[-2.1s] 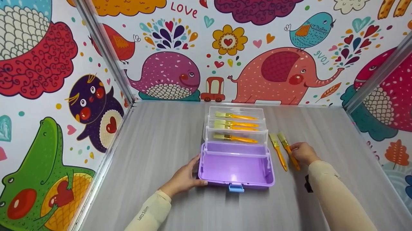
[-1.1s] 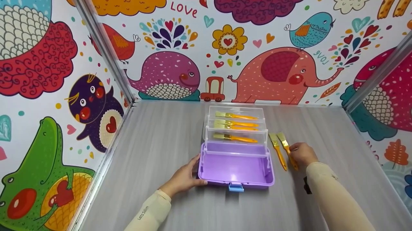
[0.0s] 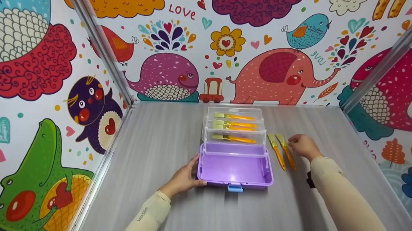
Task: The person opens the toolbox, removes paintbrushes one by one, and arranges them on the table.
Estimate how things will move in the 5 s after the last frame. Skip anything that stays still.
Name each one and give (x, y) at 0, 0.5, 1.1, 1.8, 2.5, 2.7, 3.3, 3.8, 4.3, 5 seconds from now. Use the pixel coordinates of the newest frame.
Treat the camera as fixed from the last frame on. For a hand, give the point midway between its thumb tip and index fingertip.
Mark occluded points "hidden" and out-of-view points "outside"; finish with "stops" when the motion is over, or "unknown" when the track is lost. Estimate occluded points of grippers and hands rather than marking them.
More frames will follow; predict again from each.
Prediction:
right hand: (288, 145) (266, 133) (242, 143) (241, 144) (240, 144) (239, 145) (239, 146) (241, 145) stops

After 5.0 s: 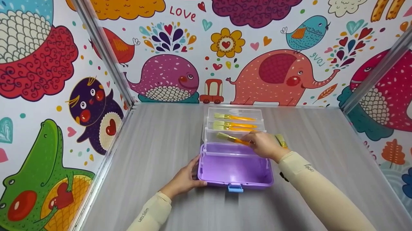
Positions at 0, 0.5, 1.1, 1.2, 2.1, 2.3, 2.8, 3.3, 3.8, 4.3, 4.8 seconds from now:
orange-handled paintbrush: (238, 140) (240, 139) (244, 134) (248, 133) (280, 130) (284, 133) (297, 145) (296, 151) stops
right hand: (244, 145) (246, 145) (252, 142) (255, 140) (283, 140) (288, 142) (300, 155) (300, 159) stops

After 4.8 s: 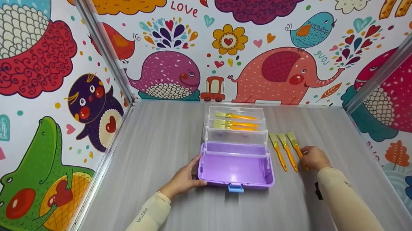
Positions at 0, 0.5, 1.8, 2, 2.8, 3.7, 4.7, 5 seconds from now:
right hand: (302, 160) (303, 160) (301, 154) (296, 146) (251, 121) (240, 128) (241, 131) (241, 132)

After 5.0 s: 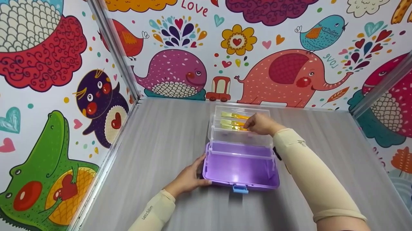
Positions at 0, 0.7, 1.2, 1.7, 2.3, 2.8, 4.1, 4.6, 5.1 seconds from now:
orange-handled paintbrush: (240, 128) (241, 126) (246, 119) (255, 116) (275, 123) (291, 129) (310, 152) stops
right hand: (247, 133) (248, 131) (251, 124) (259, 122) (278, 127) (292, 134) (311, 157) stops

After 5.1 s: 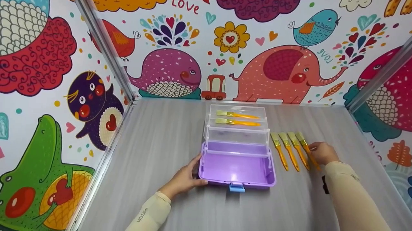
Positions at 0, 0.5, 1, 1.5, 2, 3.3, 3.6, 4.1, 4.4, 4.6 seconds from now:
orange-handled paintbrush: (308, 150) (307, 150) (306, 150) (306, 150) (306, 151) (299, 148) stops
right hand: (309, 155) (310, 156) (311, 156) (310, 155) (310, 155) (311, 151) (307, 144) (290, 127) (273, 118) (263, 117)

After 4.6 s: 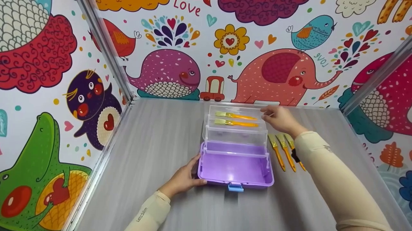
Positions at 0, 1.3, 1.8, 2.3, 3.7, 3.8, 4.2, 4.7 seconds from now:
orange-handled paintbrush: (236, 123) (235, 124) (236, 125) (236, 125) (252, 113) (255, 113) (266, 117) (281, 122)
right hand: (261, 118) (244, 125) (242, 127) (242, 128) (260, 120) (263, 121) (272, 124) (285, 131)

